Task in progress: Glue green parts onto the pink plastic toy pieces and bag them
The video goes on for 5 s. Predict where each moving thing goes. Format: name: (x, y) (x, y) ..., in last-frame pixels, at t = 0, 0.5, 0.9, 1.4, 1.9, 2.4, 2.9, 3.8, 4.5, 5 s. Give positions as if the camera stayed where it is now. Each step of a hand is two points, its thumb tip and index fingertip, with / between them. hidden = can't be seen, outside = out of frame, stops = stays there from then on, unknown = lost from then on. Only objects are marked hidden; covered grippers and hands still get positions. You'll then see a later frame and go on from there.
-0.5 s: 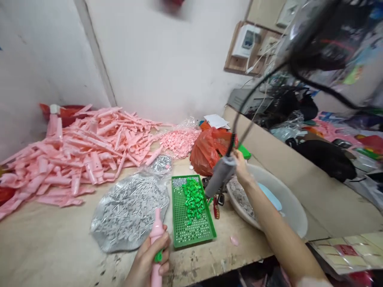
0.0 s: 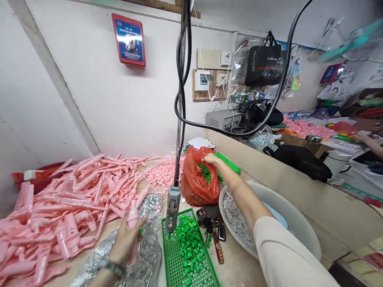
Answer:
pink plastic toy body: (133, 226) (160, 209) (176, 199) outside outside outside outside hidden hidden hidden
small green plastic part: (141, 231) (144, 260) outside outside hidden hidden hidden hidden hidden hidden
red plastic bag of green parts: hidden (194, 162) (203, 170) (211, 174) stops
gray corded electric screwdriver: (173, 208) (173, 208) (173, 208) (188, 210) (209, 232) (207, 238) (236, 269) (228, 234) (211, 189) (211, 189)
left hand: (153, 215)/(142, 216) (181, 171)/(181, 173) (187, 191)/(181, 193) outside outside outside outside unknown

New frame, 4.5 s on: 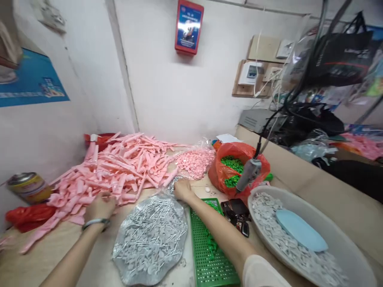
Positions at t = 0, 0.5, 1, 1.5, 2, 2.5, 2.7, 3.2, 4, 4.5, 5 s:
pink plastic toy half shell: hidden (158, 263) (152, 279) (150, 282) outside outside (140, 285) outside (144, 286) (144, 282) (141, 283)
right hand: (172, 188)/(175, 184) (171, 209)/(168, 215) (162, 279)/outside (159, 286)/outside outside (155, 241)/(153, 244) (151, 265)/(147, 269) outside (159, 235)/(158, 238) (151, 254)/(151, 260) (148, 271)/(147, 281)

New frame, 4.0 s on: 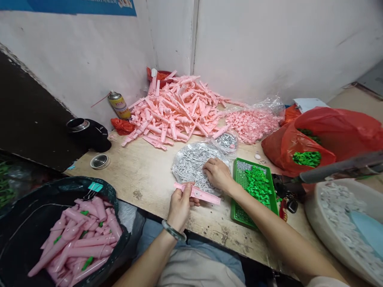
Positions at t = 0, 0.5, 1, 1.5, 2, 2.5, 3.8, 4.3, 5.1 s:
pink plastic toy half shell: (197, 194) (196, 191) (195, 190) (194, 190) (194, 189) (197, 190) (208, 198) (203, 207) (200, 201)
left hand: (194, 181)/(194, 183) (193, 180)/(194, 183) (195, 181)/(197, 182) (195, 181)/(198, 181) (195, 180)/(197, 182) (199, 181)/(200, 181) (201, 182)/(203, 183) (200, 195)/(198, 182) (204, 191)/(201, 178)
right hand: (205, 169)/(203, 171) (201, 178)/(200, 182) (201, 187)/(201, 192) (201, 192)/(196, 193) (203, 192)/(198, 194) (200, 190)/(200, 193) (194, 204)/(194, 190) (203, 152)/(203, 152) (199, 176)/(198, 176)

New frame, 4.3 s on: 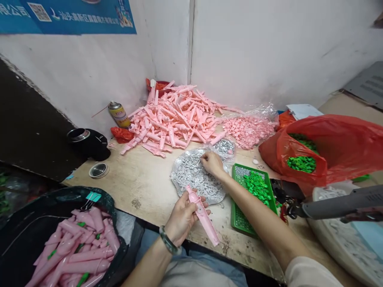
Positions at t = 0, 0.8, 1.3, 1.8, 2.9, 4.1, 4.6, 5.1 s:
pink plastic toy half shell: (202, 215) (199, 208) (198, 208) (191, 202) (199, 196) (195, 194) (190, 187) (192, 186)
pink plastic toy half shell: hidden hidden hidden hidden (197, 191) (195, 191) (190, 184) (192, 183)
left hand: (199, 202)/(197, 189) (202, 198)/(200, 185) (191, 193)/(190, 189) (184, 188)/(183, 185) (193, 188)/(194, 185) (192, 182)/(190, 180) (188, 180)/(182, 180) (193, 179)/(183, 178)
right hand: (201, 158)/(202, 159) (197, 183)/(197, 183) (186, 133)/(188, 132) (190, 129)/(194, 130) (203, 198)/(197, 185) (203, 197)/(201, 200) (229, 153)/(228, 150) (219, 185)/(216, 179)

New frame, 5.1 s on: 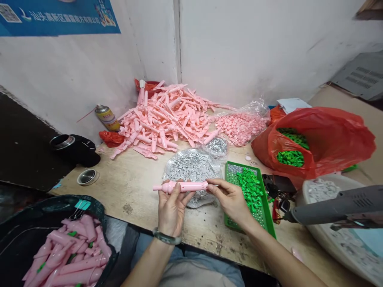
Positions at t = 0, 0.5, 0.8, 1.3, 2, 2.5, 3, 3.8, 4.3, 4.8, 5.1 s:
gray corded electric screwdriver: (341, 208) (341, 208) (341, 208) (341, 208) (341, 208) (310, 166) (287, 196) (381, 263) (356, 190) (343, 153) (343, 153)
pink plastic toy half shell: (182, 189) (202, 203) (207, 206) (205, 207) (204, 200) (214, 222) (216, 226) (222, 226) (219, 227) hidden hidden
pink plastic toy half shell: (182, 186) (203, 201) (208, 204) (206, 205) (205, 198) (215, 221) (217, 224) (223, 224) (220, 226) hidden hidden
small green plastic part: hidden hidden hidden (214, 201) (213, 221) (227, 221) (228, 222) hidden hidden hidden hidden
left hand: (182, 182)/(172, 182) (203, 192)/(196, 182) (202, 188)/(210, 187) (203, 188)/(207, 188) (210, 199)/(211, 199) (215, 196)/(227, 205) (221, 199)/(225, 207) (223, 197)/(230, 209) (226, 200)/(229, 218) unknown
right hand: (209, 186)/(206, 181) (241, 190)/(234, 186) (242, 186)/(246, 188) (214, 203)/(210, 200) (208, 213)/(204, 211) (288, 170)/(285, 167) (256, 192)/(259, 200) (289, 234)/(285, 238) unknown

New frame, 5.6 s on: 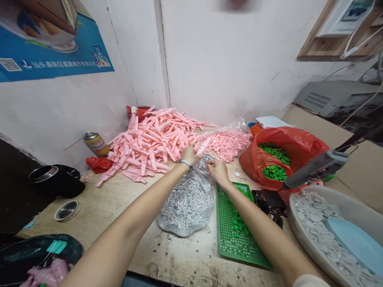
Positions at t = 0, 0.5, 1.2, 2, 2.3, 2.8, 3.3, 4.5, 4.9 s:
pink plastic toy half shell: (202, 147) (184, 231) (183, 235) (176, 236) (175, 238) (176, 241) (174, 234) (178, 252) (178, 253)
left hand: (203, 153)/(198, 148) (188, 218)/(194, 225) (191, 227)/(197, 236) (177, 224)/(181, 226) (176, 225)/(181, 227) (172, 225)/(177, 226) (177, 221)/(182, 227) (179, 237)/(178, 219) (182, 231)/(182, 220)
right hand: (208, 163)/(205, 164) (195, 232)/(189, 233) (193, 237)/(193, 245) (185, 226)/(182, 228) (186, 246)/(179, 246) (185, 207)/(185, 212) (183, 231)/(180, 229) (180, 203)/(177, 193) (175, 209)/(171, 201)

